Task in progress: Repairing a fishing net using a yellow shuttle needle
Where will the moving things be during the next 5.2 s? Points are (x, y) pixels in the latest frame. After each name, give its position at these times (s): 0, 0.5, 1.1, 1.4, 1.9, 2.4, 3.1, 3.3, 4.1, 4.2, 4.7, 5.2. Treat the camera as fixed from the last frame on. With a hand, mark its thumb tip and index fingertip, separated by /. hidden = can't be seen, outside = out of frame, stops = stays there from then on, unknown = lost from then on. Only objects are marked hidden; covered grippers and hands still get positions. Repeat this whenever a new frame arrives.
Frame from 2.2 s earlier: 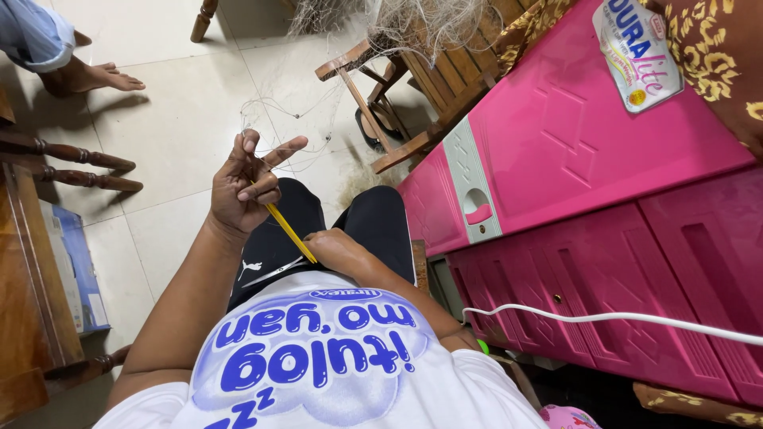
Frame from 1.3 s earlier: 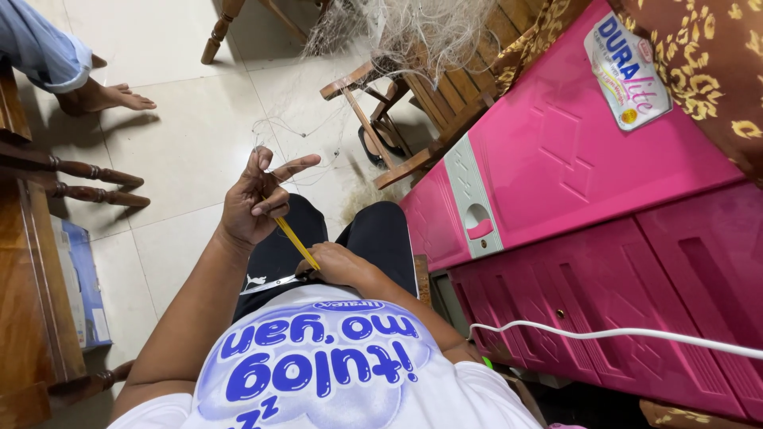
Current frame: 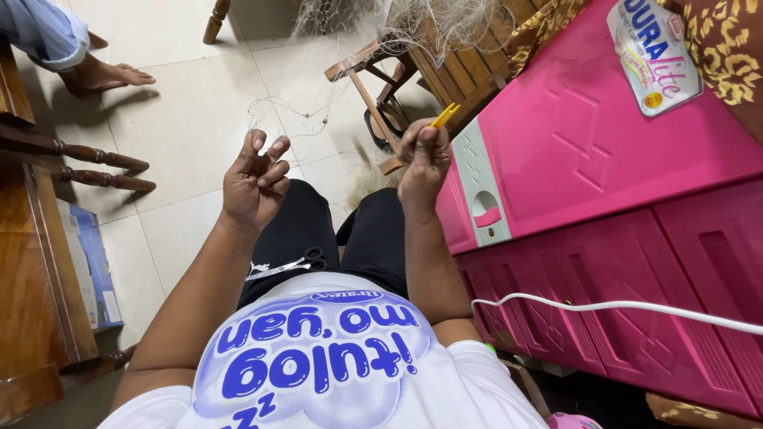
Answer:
yellow shuttle needle: (436, 123) (359, 130) (286, 172) (300, 175) (313, 150) (303, 142) (307, 149) (299, 145) (278, 126) (266, 119) (247, 113) (270, 126)
translucent fishing net: (399, 24) (418, 27) (422, 29) (428, 29) (433, 23) (426, 24) (428, 24) (426, 22) (418, 20) (421, 21) (418, 18) (424, 16)
left hand: (251, 135)/(256, 145) (263, 132)/(272, 140) (265, 138)/(288, 149) (300, 175)/(311, 167) (299, 163)/(305, 159) (294, 156)/(299, 154) (298, 162)/(304, 163) (290, 157)/(296, 157) (279, 139)/(283, 130) (266, 132)/(269, 124) (253, 120)/(256, 119) (273, 132)/(281, 130)
right hand: (433, 128)/(410, 139) (367, 133)/(338, 120) (315, 161)/(296, 153) (310, 168)/(297, 153) (325, 153)/(334, 120) (330, 147)/(325, 145) (323, 140)/(325, 140) (316, 156)/(318, 157) (344, 181)/(344, 194) (368, 155)/(367, 163) (365, 159)/(363, 163) (365, 148)/(362, 145)

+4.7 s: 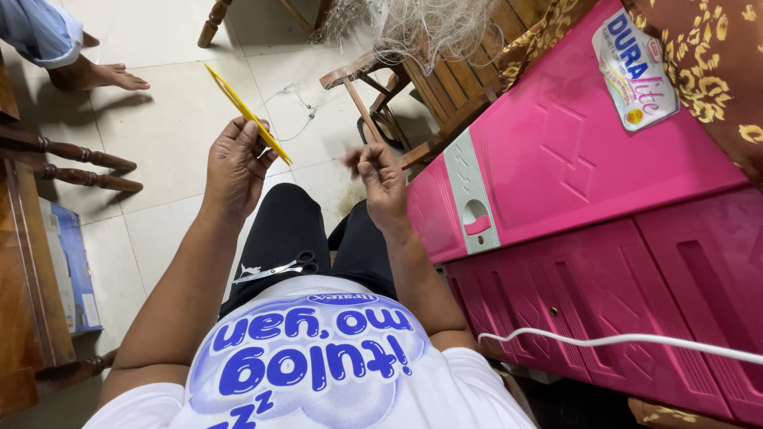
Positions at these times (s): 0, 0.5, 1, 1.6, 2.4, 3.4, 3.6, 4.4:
yellow shuttle needle: (248, 114) (271, 128) (267, 129) (362, 155) (405, 153) (389, 142) (334, 169) (360, 161)
left hand: (254, 122)/(256, 121) (274, 134)/(282, 133) (271, 135)/(274, 139) (308, 158)/(313, 161) (288, 151)/(288, 151) (288, 149)/(288, 152) (294, 154)/(295, 156) (273, 154)/(269, 140)
right hand: (363, 163)/(361, 167) (363, 152)/(360, 150) (349, 158)/(349, 155) (371, 151)/(357, 161) (416, 150)/(395, 158) (387, 151)/(370, 150) (310, 167)/(313, 144) (349, 143)/(346, 145)

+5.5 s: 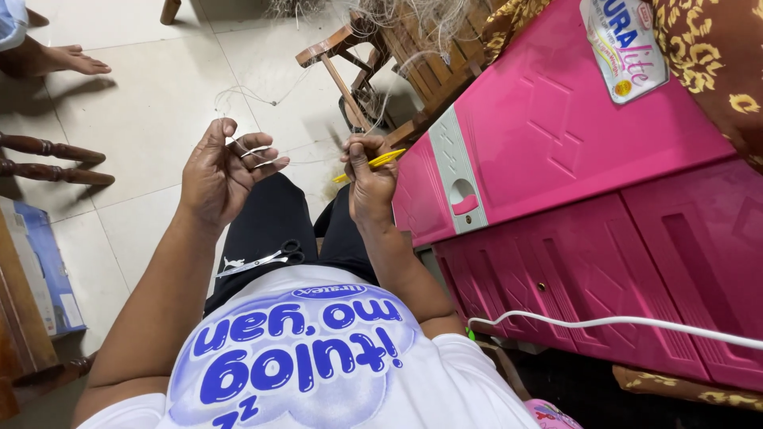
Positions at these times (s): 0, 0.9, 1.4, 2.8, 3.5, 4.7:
yellow shuttle needle: (371, 164) (380, 155) (377, 159) (360, 165) (343, 163) (358, 171)
left hand: (216, 124)/(230, 136) (244, 138)/(239, 106) (246, 142)/(248, 141) (247, 132)/(253, 140) (241, 135)/(237, 141) (263, 138)/(280, 132)
right hand: (354, 142)/(355, 143) (357, 128)/(360, 126) (356, 135)/(357, 134) (339, 141)/(341, 140) (316, 142)/(319, 141) (334, 148)/(337, 146)

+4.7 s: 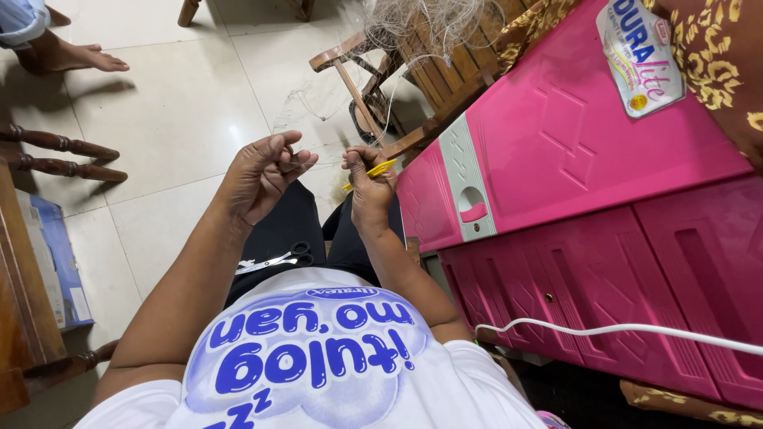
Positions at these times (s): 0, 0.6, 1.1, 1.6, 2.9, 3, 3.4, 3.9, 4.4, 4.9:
yellow shuttle needle: (371, 174) (370, 179) (370, 177) (376, 174) (339, 193) (339, 191) (341, 189) (344, 186) stops
left hand: (281, 139)/(297, 134) (273, 127)/(290, 127) (257, 123)/(268, 117) (240, 126)/(251, 131) (293, 158)/(280, 153) (294, 158)/(282, 154) (292, 153)/(283, 151) (301, 153)/(281, 152) (296, 146)/(274, 149) (301, 152)/(275, 152)
right hand: (348, 150)/(351, 149) (348, 154)/(351, 153) (348, 154)/(350, 153) (356, 150)/(357, 150) (309, 164)/(316, 155) stops

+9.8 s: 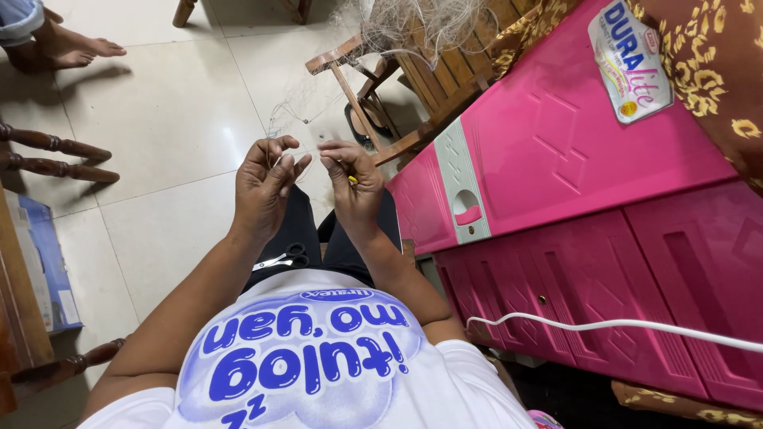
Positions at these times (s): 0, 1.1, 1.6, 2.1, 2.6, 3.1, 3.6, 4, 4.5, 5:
yellow shuttle needle: (352, 180) (330, 193) (352, 177) (356, 173) (353, 175) (354, 182) (355, 183) (356, 184) (351, 176) (333, 140)
left hand: (289, 155)/(277, 157) (297, 166)/(268, 163) (298, 170)/(273, 155) (301, 169)/(286, 160) (294, 162)/(289, 160) (290, 158)/(287, 155) (302, 162)/(288, 157) (301, 163)/(285, 155) (298, 161)/(282, 153) (291, 161)/(274, 152)
right hand: (325, 155)/(323, 153) (312, 168)/(311, 171) (317, 161)/(315, 160) (317, 160)/(319, 155) (316, 159)/(317, 155) (316, 164)/(319, 159) (316, 164)/(317, 159) (318, 166)/(318, 163) (320, 164)/(320, 153) (334, 138)/(302, 137)

